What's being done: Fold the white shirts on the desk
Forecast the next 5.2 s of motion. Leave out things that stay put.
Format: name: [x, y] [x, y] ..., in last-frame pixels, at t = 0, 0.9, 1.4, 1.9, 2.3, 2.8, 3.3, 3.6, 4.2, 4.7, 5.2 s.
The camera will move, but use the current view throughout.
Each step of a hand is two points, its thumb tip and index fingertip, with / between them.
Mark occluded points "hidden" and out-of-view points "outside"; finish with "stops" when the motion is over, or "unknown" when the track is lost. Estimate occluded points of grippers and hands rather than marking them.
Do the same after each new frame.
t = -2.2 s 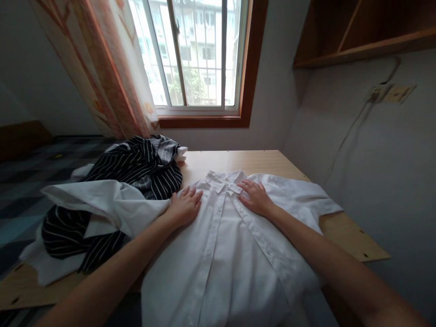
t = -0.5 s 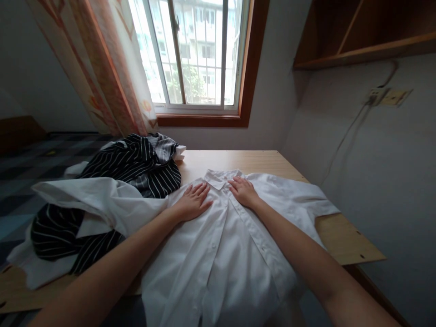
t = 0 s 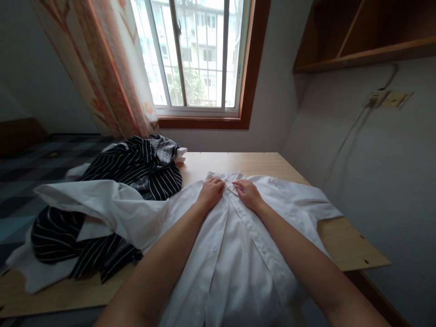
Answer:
left hand: [224, 185]/[227, 182] [223, 184]/[224, 183] [223, 192]/[225, 189] [230, 202]/[226, 189] [219, 198]/[224, 192] [216, 198]/[219, 189] [232, 196]/[233, 187] [232, 195]/[233, 186] [231, 194]/[227, 178] [222, 188]/[225, 186] [221, 187]/[227, 186]
right hand: [235, 187]/[231, 184] [235, 182]/[231, 182] [231, 186]/[229, 186] [233, 182]/[230, 182] [232, 185]/[230, 184] [231, 185]/[230, 184] [243, 181]/[236, 178] [246, 183]/[245, 179] [246, 176]/[241, 174] [230, 187]/[228, 186] [232, 179]/[230, 181]

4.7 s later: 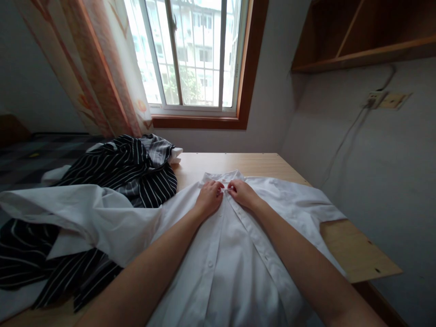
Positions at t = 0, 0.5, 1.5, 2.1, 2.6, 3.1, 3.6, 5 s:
right hand: [230, 190]/[227, 189] [231, 182]/[229, 183] [229, 185]/[228, 184] [223, 191]/[228, 190] [230, 190]/[228, 189] [229, 187]/[228, 188] [228, 190]/[226, 190] [224, 192]/[226, 191]

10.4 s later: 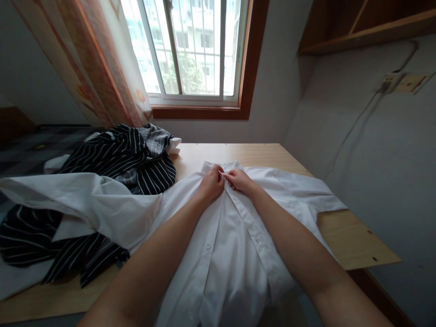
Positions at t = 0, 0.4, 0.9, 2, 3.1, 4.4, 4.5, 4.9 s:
white button-up shirt: [230, 230] [230, 228] [230, 229] [230, 228] [226, 220] [228, 224] stops
left hand: [222, 179]/[223, 173] [215, 176]/[217, 171] [218, 177]/[215, 181] [221, 181]/[220, 178] [211, 174]/[208, 167] [218, 185]/[216, 185] stops
right hand: [223, 175]/[227, 182] [227, 176]/[227, 180] [227, 176]/[227, 179] [234, 173]/[233, 171] [230, 170]/[228, 168] [226, 185]/[226, 183] [227, 185]/[227, 185] [230, 177]/[230, 180]

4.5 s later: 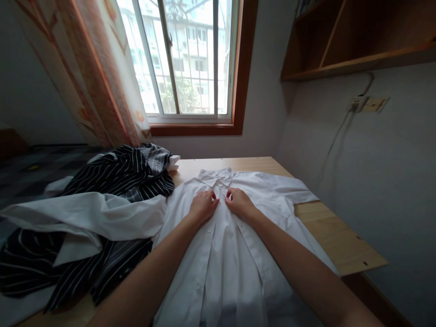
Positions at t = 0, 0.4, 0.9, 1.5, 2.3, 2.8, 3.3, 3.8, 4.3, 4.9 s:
left hand: [218, 199]/[215, 200] [218, 199]/[215, 199] [219, 191]/[216, 196] [224, 197]/[222, 203] stops

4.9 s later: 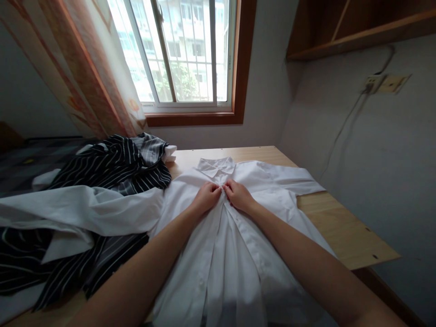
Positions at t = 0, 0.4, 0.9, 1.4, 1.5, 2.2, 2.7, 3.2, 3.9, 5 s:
left hand: [220, 189]/[220, 194] [221, 188]/[221, 194] [221, 191]/[220, 192] [223, 191]/[226, 184] [224, 193]/[225, 185] [217, 179]/[210, 170] [198, 178]/[195, 174] [204, 188]/[195, 175] [198, 179]/[199, 174] [221, 194]/[222, 184]
right hand: [224, 187]/[225, 191] [223, 186]/[225, 191] [223, 187]/[225, 192] [230, 188]/[229, 191] [232, 186]/[231, 186] [224, 181]/[227, 173] [226, 186]/[228, 177] [232, 196]/[234, 184] [243, 178]/[246, 171] [224, 185]/[227, 185]

